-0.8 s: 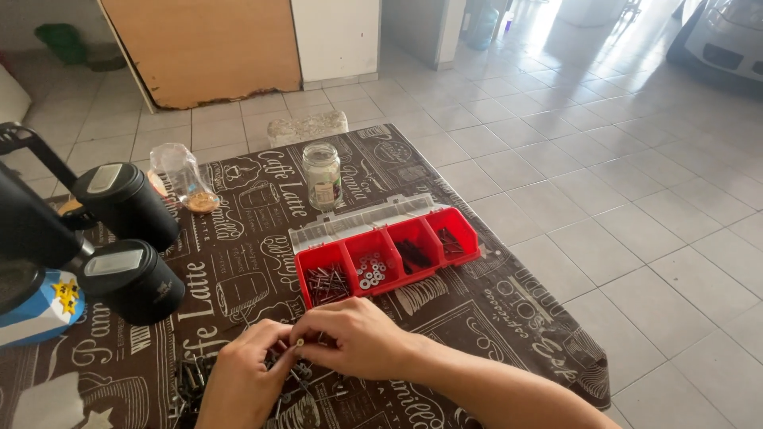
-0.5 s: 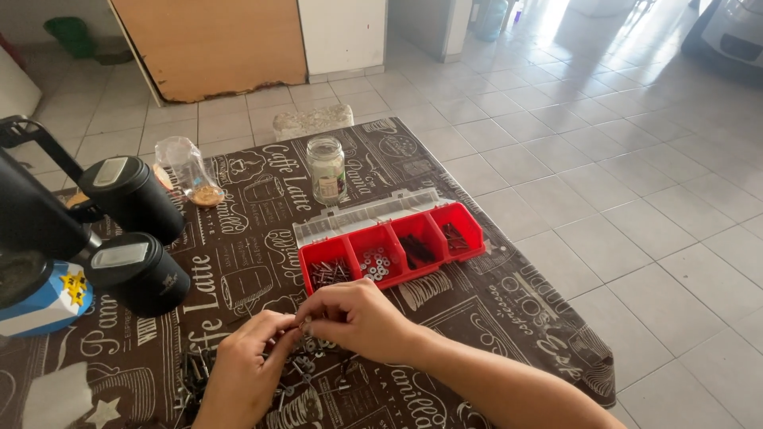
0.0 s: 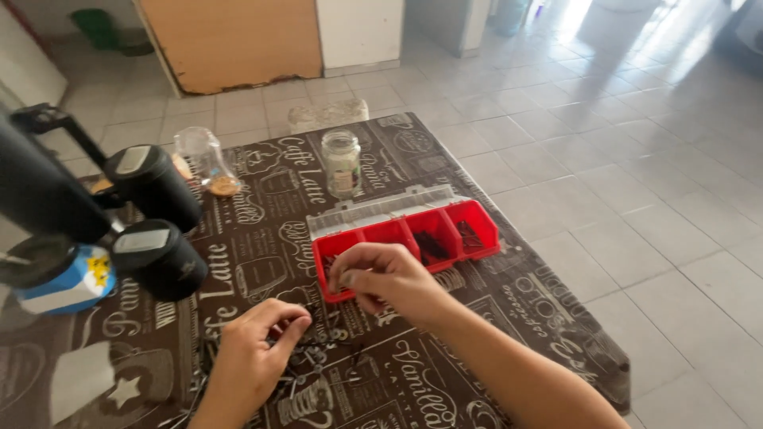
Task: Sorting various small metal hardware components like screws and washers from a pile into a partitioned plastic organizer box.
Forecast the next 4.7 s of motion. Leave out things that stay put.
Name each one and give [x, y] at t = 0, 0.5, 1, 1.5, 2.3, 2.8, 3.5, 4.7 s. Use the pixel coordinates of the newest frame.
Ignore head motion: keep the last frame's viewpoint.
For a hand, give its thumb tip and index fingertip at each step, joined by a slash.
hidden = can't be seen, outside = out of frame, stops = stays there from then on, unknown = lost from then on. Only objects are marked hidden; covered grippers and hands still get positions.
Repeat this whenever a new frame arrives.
thin rusty nail: [337, 280] [357, 275] [416, 205] [460, 207] hidden hidden hidden hidden
left hand: [309, 320]/[309, 321] [273, 311]/[278, 313] [180, 290]/[202, 306] [190, 296]/[208, 307] [181, 375]/[169, 376] [223, 380]/[220, 374] [229, 336]/[226, 343] [260, 344]/[243, 357]
right hand: [342, 277]/[332, 281] [363, 265]/[364, 258] [419, 212]/[411, 191] [472, 214]/[457, 210] [486, 206]/[478, 197] [277, 390]/[264, 387] [260, 415]/[253, 415] [283, 404]/[296, 402]

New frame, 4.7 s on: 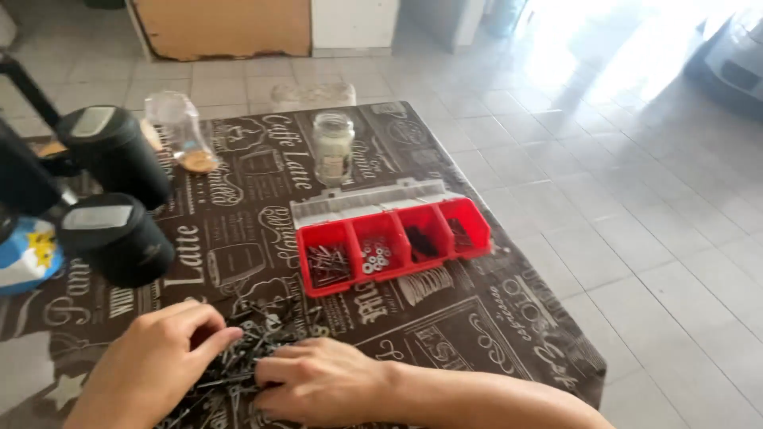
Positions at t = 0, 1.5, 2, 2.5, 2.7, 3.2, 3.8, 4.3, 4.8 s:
thin rusty nail: hidden [271, 313] [272, 315] [427, 214] [458, 215] hidden hidden hidden hidden
left hand: [236, 335]/[215, 349] [249, 326]/[262, 313] [263, 328]/[264, 323] [261, 321]/[266, 312] [258, 319]/[264, 314] [218, 303]/[222, 304] [196, 336]/[191, 339] [193, 404]/[199, 408] [230, 342]/[227, 347]
right hand: [261, 404]/[275, 402] [286, 304]/[280, 305] [289, 306]/[275, 309] [419, 206]/[443, 237] [459, 215]/[489, 217] [390, 196]/[425, 244] [302, 299]/[352, 302] [302, 308]/[341, 305] [288, 348]/[295, 328]

